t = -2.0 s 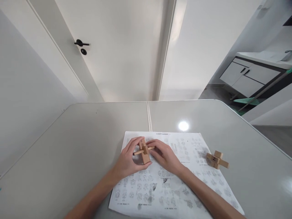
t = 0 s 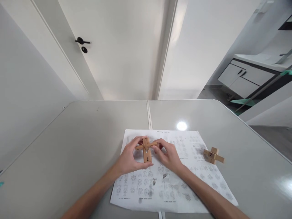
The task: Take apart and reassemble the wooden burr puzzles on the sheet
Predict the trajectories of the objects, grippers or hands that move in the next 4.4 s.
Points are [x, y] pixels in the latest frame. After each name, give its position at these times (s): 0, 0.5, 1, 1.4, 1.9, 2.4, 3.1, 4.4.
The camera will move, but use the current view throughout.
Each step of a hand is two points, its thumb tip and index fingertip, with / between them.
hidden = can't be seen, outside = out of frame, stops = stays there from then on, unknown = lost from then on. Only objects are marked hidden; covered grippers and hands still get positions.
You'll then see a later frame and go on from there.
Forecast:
reddish wooden puzzle piece with oval slot: [146, 146] [153, 149] [150, 152] [144, 146] [141, 140] [148, 146] [150, 143] [167, 137]
reddish notched wooden puzzle piece: [147, 155] [149, 158] [150, 159] [145, 151] [141, 146] [147, 151] [150, 156] [140, 139]
reddish notched wooden puzzle piece: [146, 148] [150, 148] [152, 150] [158, 140] [151, 148] [153, 142] stops
left hand: [152, 163]/[148, 139] [152, 158]/[151, 140] [152, 158]/[152, 141] [148, 154]/[144, 136] [145, 148]/[141, 134] [151, 158]/[148, 139] [153, 170]/[149, 138] [140, 142]/[143, 139]
right hand: [154, 145]/[153, 148] [149, 160]/[148, 136] [153, 158]/[150, 137] [159, 144]/[156, 132] [153, 155]/[149, 137] [154, 147]/[153, 146] [154, 143]/[156, 147] [165, 132]/[165, 142]

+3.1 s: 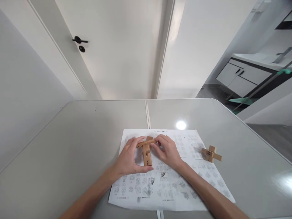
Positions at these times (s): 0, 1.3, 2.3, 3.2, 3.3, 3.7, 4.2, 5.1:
reddish wooden puzzle piece with oval slot: [146, 143] [168, 135] [160, 146] [141, 137] [140, 138] [136, 144] [129, 158] [129, 158]
reddish notched wooden puzzle piece: [147, 156] [138, 139] hidden [132, 143] [132, 143] [127, 143] [121, 142] [121, 142]
reddish notched wooden puzzle piece: [150, 139] [150, 139] [149, 144] [136, 140] [136, 140] [132, 144] [124, 151] [124, 151]
pale notched wooden puzzle block: [211, 153] [211, 153] [211, 153] [211, 153] [211, 153] [211, 153] [208, 151] [156, 161]
pale notched wooden puzzle block: [217, 156] [217, 156] [217, 156] [217, 156] [217, 156] [214, 155] [211, 153] [159, 165]
pale notched wooden puzzle block: [209, 154] [209, 154] [209, 154] [209, 154] [209, 154] [207, 153] [204, 151] [152, 158]
left hand: [151, 169]/[147, 138] [138, 142]/[141, 138] [150, 158]/[151, 139] [140, 142]/[138, 130] [140, 143]/[138, 130] [141, 144]/[140, 131] [145, 151]/[149, 142] [150, 164]/[158, 151]
right hand: [152, 143]/[154, 146] [162, 131]/[163, 141] [155, 138]/[154, 140] [153, 143]/[150, 143] [152, 143]/[150, 144] [195, 152]/[191, 149] [214, 153]/[214, 156] [160, 170]/[162, 169]

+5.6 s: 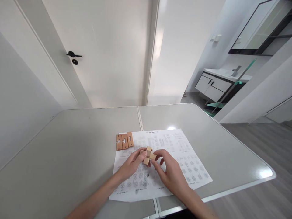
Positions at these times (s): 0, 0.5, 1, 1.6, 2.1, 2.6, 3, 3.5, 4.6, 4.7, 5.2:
pale notched wooden puzzle block: [148, 156] [148, 158] [148, 158] [150, 158] [160, 160] [159, 156] [159, 156] [159, 156] [137, 167] [126, 168] [116, 161]
pale notched wooden puzzle block: [152, 156] [153, 157] [151, 159] [147, 155] [149, 153] [152, 162] [162, 164] [162, 156] [141, 165] [130, 165] [120, 157]
pale notched wooden puzzle block: [148, 155] [148, 154] [148, 154] [146, 158] [146, 151] [150, 155] [147, 152] [150, 158] [131, 168] [120, 170] [111, 165]
left hand: [147, 151]/[152, 152] [147, 152]/[151, 158] [146, 150]/[150, 157] [143, 147]/[152, 149] [147, 154]/[145, 143] [152, 164]/[149, 148] [151, 158]/[146, 145] [154, 167]/[151, 150] [141, 174]/[142, 157] [131, 173]/[131, 158] [114, 171]/[107, 157]
right hand: [154, 159]/[153, 158] [155, 158]/[153, 157] [156, 162]/[152, 159] [150, 165]/[152, 148] [159, 165]/[160, 151] [154, 167]/[155, 166] [166, 162]/[164, 164] [166, 152]/[163, 151] [174, 170]/[171, 171] stops

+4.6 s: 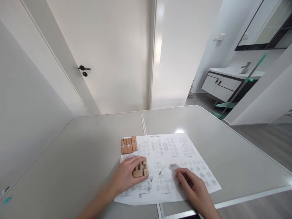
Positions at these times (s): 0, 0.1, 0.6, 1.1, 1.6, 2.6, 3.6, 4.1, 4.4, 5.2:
pale notched wooden puzzle block: [141, 170] [131, 171] [122, 165] stops
pale notched wooden puzzle block: [146, 168] [135, 168] [126, 161] stops
pale notched wooden puzzle block: [136, 172] [126, 173] [118, 169] stops
left hand: [146, 178]/[146, 161] [136, 176]/[136, 161] [120, 173]/[113, 160] [96, 186]/[93, 176] [97, 186]/[96, 173] [99, 186]/[100, 171] [101, 186]/[101, 170] stops
right hand: [178, 174]/[176, 176] [179, 175]/[176, 176] [180, 176]/[176, 177] [181, 176]/[176, 176] [188, 174]/[184, 169] [182, 177]/[178, 164] [182, 178]/[178, 165] [178, 186]/[172, 173] [179, 186]/[172, 173] [180, 183]/[175, 185]

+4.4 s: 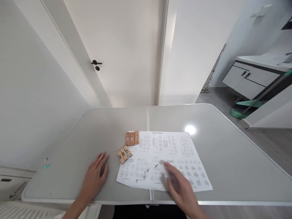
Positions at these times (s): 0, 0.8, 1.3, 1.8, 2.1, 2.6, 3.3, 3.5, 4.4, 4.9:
reddish wooden puzzle piece with oval slot: [137, 137] [137, 137] [137, 137] [137, 137] [137, 137] [140, 137] [165, 152] [169, 157] stops
reddish notched wooden puzzle piece: [132, 139] [132, 139] [132, 139] [132, 139] [132, 139] [136, 139] [163, 153] [166, 155] [156, 164] [156, 164]
left hand: [107, 165]/[109, 155] [107, 165]/[108, 155] [107, 165]/[108, 155] [115, 151]/[115, 145] [134, 142]/[129, 132] [140, 142]/[139, 133] [162, 161]/[166, 147] [163, 167]/[167, 148] [162, 170]/[162, 150] [161, 167]/[162, 149]
right hand: [169, 179]/[166, 168] [170, 178]/[166, 178] [171, 177]/[167, 178] [170, 177]/[166, 179] [171, 177]/[166, 179] [170, 175]/[167, 178] [170, 175]/[166, 177] [171, 175]/[167, 178] [171, 177]/[168, 179] [171, 177]/[169, 179]

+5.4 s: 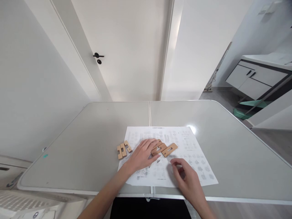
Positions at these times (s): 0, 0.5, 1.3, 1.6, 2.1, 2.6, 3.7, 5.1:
reddish wooden puzzle piece with oval slot: [170, 150] [166, 144] [170, 131] [166, 130] [162, 135] [158, 138] [156, 139] [154, 135]
reddish notched wooden puzzle piece: [157, 143] [154, 139] [153, 134] [156, 133] [156, 135] [156, 137] [162, 139] [161, 134]
left hand: [160, 156]/[162, 141] [156, 147]/[157, 137] [152, 134]/[152, 130] [152, 132]/[151, 131] [151, 131]/[152, 131] [153, 132]/[154, 132] [155, 134]/[159, 137] [153, 132]/[157, 133]
right hand: [174, 165]/[172, 163] [165, 148]/[168, 136] [166, 135]/[172, 126] [165, 136]/[169, 127] [160, 144]/[164, 132] [159, 147]/[161, 134] [156, 148]/[159, 134] [158, 146]/[161, 128]

